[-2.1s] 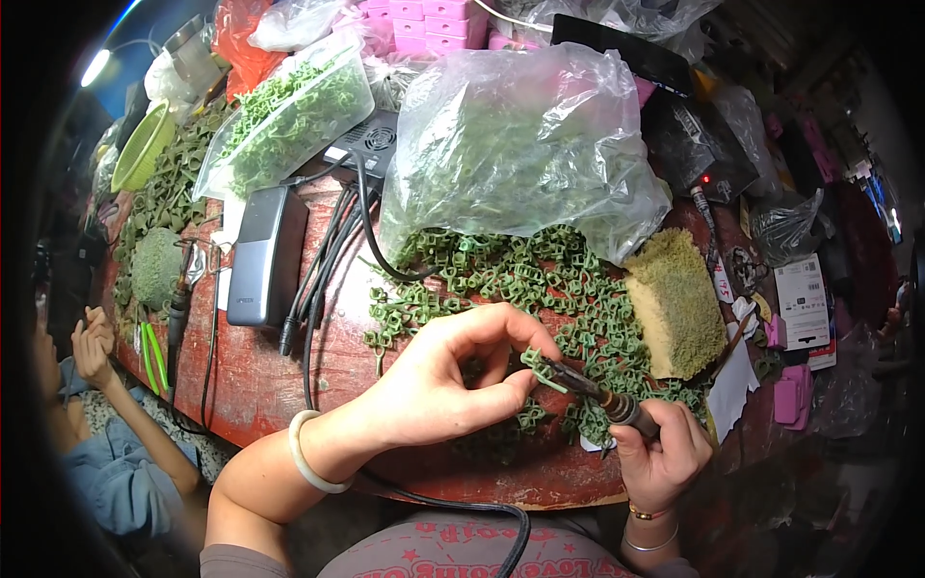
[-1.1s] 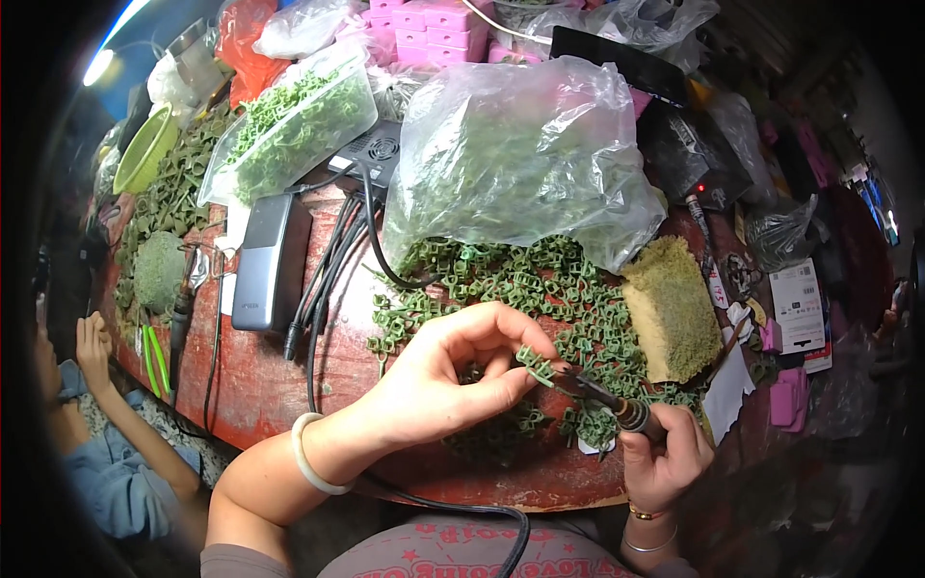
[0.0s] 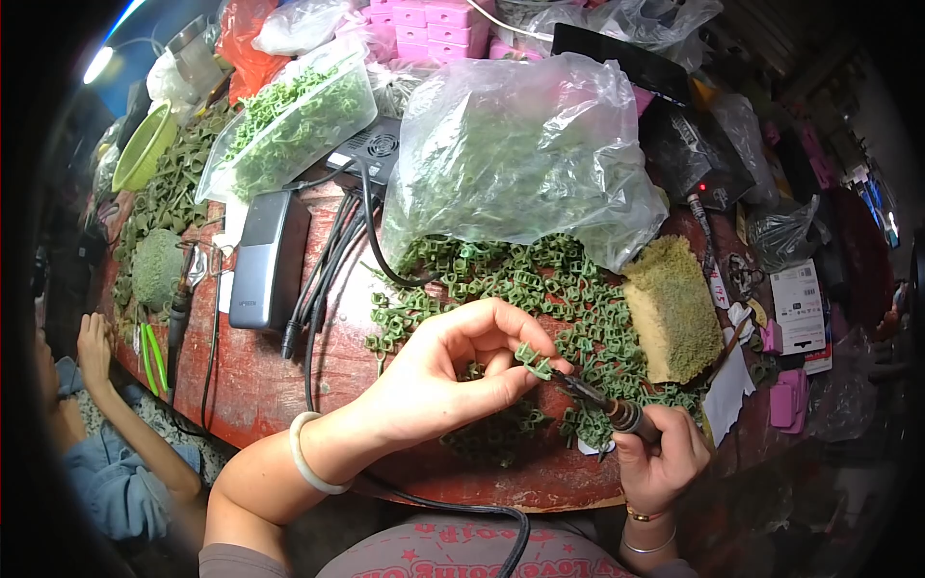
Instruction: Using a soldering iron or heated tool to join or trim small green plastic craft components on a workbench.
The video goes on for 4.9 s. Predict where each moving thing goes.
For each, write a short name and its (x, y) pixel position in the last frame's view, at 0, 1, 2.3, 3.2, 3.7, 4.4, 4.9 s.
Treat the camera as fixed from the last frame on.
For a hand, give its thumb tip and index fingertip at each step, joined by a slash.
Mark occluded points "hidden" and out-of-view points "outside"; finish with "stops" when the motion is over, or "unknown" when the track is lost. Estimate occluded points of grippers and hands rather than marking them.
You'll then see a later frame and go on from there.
soldering iron: (623, 415) (832, 446) (755, 419) (640, 405) (627, 403) (632, 405) (709, 372)
small green plastic piece: (533, 363) (547, 366) (538, 355) (534, 343) stops
left hand: (526, 373)/(540, 349) (531, 385)/(534, 357) (532, 375)/(528, 340) (530, 357)/(535, 327) stops
right hand: (603, 431)/(642, 416) (783, 477)/(762, 406) (723, 453)/(662, 438) (623, 426)/(649, 410) (606, 422)/(642, 410) (611, 422)/(645, 410) (707, 388)/(720, 394)

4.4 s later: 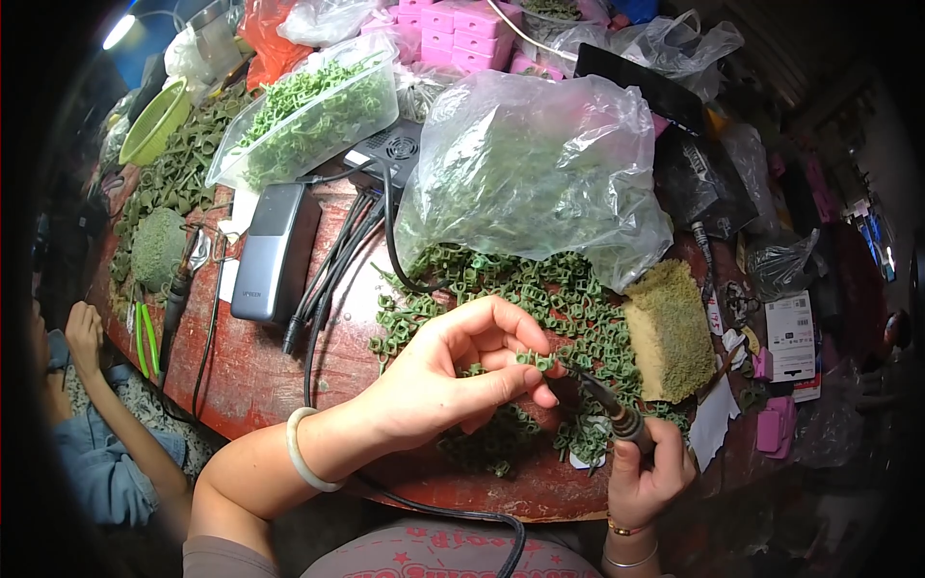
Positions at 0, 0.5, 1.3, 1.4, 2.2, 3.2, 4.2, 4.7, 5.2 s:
soldering iron: (626, 422) (700, 394) (679, 418) (671, 420) (655, 407) (671, 432) (620, 421) (625, 423) (616, 420)
small green plastic piece: (538, 360) (537, 362) (491, 314) (474, 310) hidden hidden hidden hidden hidden
small teal-green plastic piece: hidden hidden hidden hidden hidden (542, 356) (543, 368) (548, 371) (553, 374)
left hand: (530, 378)/(536, 348) (530, 378)/(541, 344) (527, 354)/(521, 324) (523, 343)/(515, 319) (504, 351)/(507, 332) (527, 363)/(545, 341) (533, 378)/(552, 347) (538, 380)/(556, 346) (543, 383)/(561, 349)
right hand: (605, 437)/(638, 427) (697, 410)/(710, 416) (675, 426)/(690, 429) (662, 428)/(680, 428) (650, 421)/(667, 424) (656, 439)/(679, 440) (604, 435)/(638, 430) (606, 438)/(639, 432) (597, 436)/(635, 430)

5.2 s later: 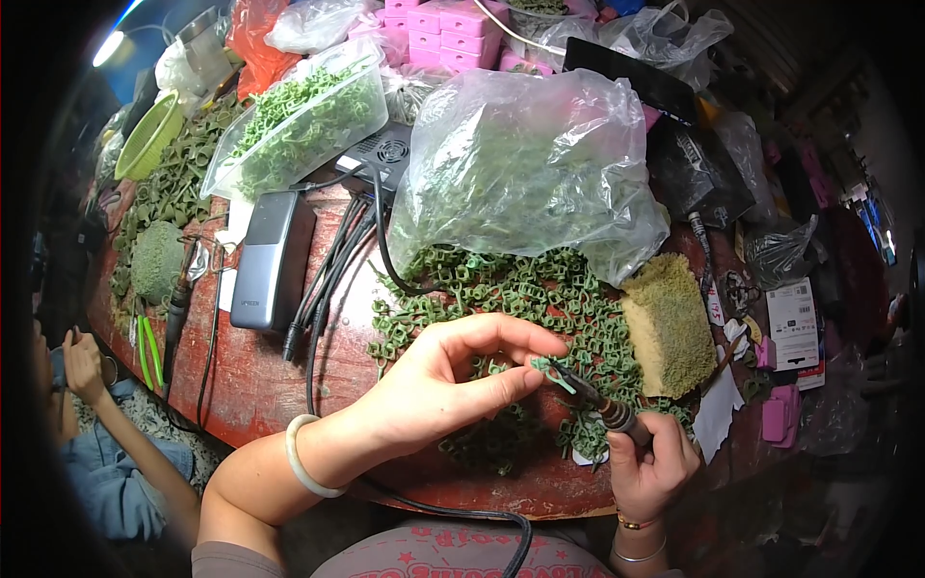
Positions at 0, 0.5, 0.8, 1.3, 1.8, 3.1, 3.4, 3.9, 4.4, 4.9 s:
soldering iron: (617, 415) (709, 395) (704, 384) (628, 421) (631, 413) (616, 417) (616, 417) (646, 420) (696, 386) (625, 425)
small teal-green plastic piece: (551, 371) (549, 371) (538, 364) (538, 361) (537, 363) (530, 366) (531, 367) (527, 368) (530, 361) (542, 371)
left hand: (540, 380)/(558, 345) (540, 390)/(554, 350) (535, 385)/(545, 352) (531, 382)/(541, 348) (526, 382)/(540, 350) (526, 385)/(531, 357) (529, 383)/(532, 357) (526, 385)/(531, 357) (525, 385)/(537, 354) (529, 385)/(545, 356)
right hand: (598, 432)/(637, 424) (698, 407)/(713, 416) (704, 401)/(718, 409) (610, 439)/(643, 427) (611, 427)/(644, 421) (599, 432)/(637, 427) (599, 432)/(637, 428) (630, 432)/(659, 429) (696, 404)/(714, 410) (608, 440)/(642, 431)

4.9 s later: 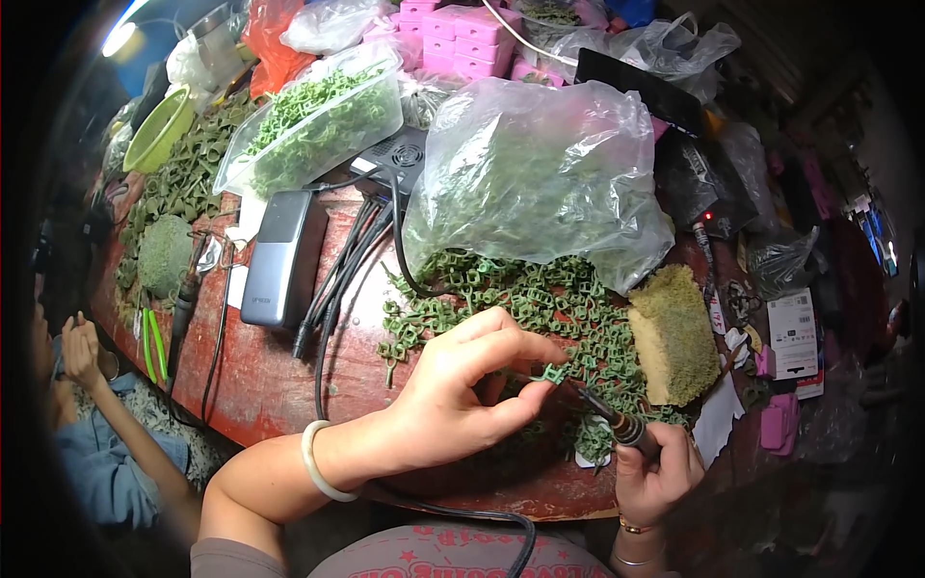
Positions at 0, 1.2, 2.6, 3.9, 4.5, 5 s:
soldering iron: (627, 429) (688, 398) (722, 388) (648, 424) (623, 418) (628, 419)
small teal-green plastic piece: (549, 374) hidden (487, 346) hidden hidden hidden
left hand: (536, 388)/(553, 360) (481, 382)/(485, 361) (533, 359)/(535, 349) (544, 388)/(550, 357) stops
right hand: (611, 443)/(644, 435) (674, 409)/(691, 414) (718, 408)/(725, 420) (630, 441)/(655, 423) (608, 434)/(639, 426) (613, 433)/(641, 427)

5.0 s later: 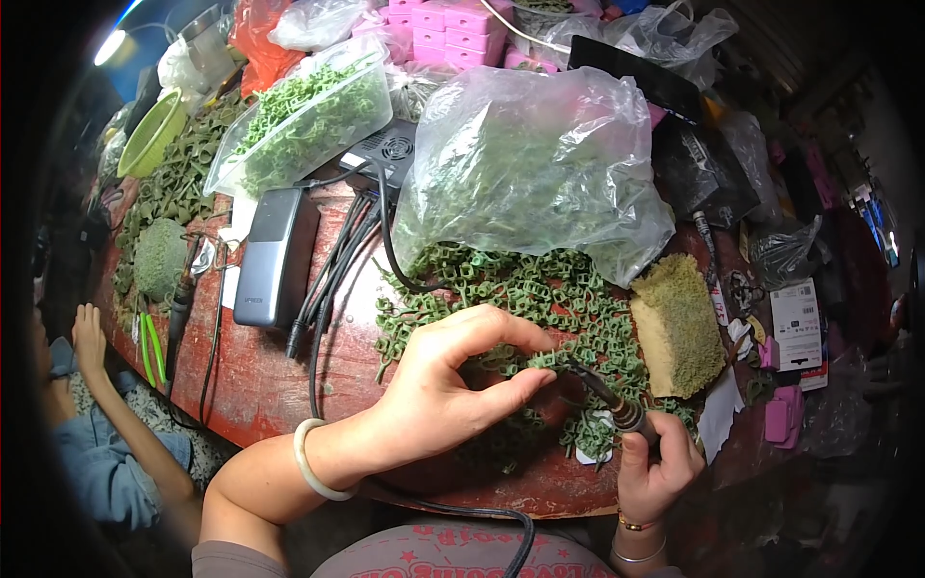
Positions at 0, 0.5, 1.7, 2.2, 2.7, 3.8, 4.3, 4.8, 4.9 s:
soldering iron: (629, 415) (720, 379) (623, 423) (618, 422) (629, 425) (672, 413) (674, 396) (655, 401) (653, 402)
small teal-green plastic piece: hidden (494, 363) (490, 355) (492, 356) hidden (494, 362) (499, 358) (474, 373) (484, 339)
small green plastic piece: (549, 360) (547, 369) (540, 366) (538, 368) hidden (541, 374) (548, 365) (516, 362) hidden
right hand: (613, 430)/(643, 423) (724, 400)/(730, 407) (610, 438)/(638, 430) (606, 438)/(636, 429) (613, 440)/(642, 429) (671, 427)/(681, 424) (667, 412)/(686, 418) (641, 416)/(661, 414) (642, 417)/(660, 414)

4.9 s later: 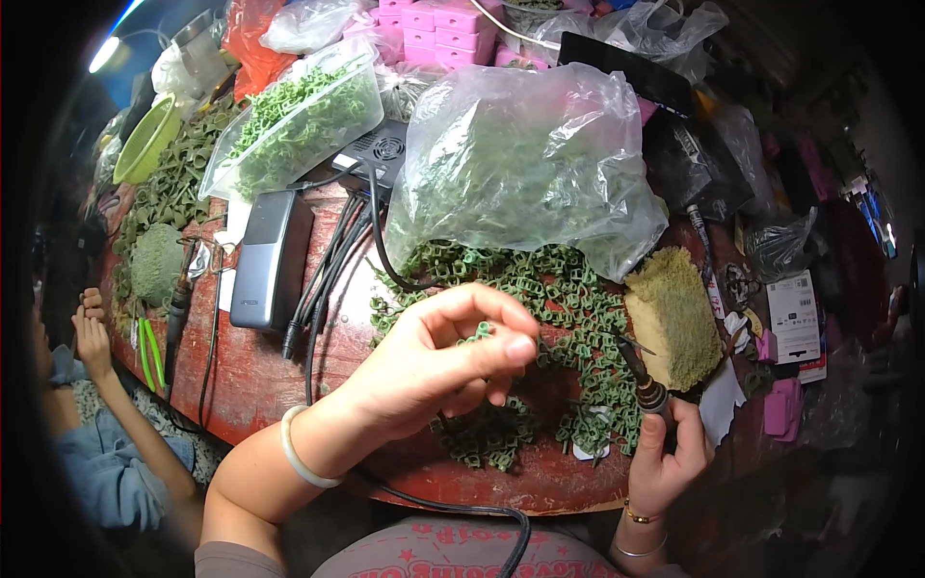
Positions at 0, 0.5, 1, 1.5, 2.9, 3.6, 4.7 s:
soldering iron: (650, 396) (645, 394) (717, 375) (715, 379) (617, 408) (596, 384) (639, 369)
small green plastic piece: hidden hidden (550, 351) (539, 345) hidden (547, 397) (560, 393)
left hand: (520, 346)/(524, 329) (509, 389)/(516, 364) (523, 370)/(530, 342) (534, 372)/(540, 324) unknown
right hand: (640, 412)/(659, 408) (634, 408)/(656, 406) (721, 398)/(732, 407) (713, 399)/(725, 407) (604, 426)/(637, 419) (557, 417)/(587, 395) (563, 411)/(598, 386)

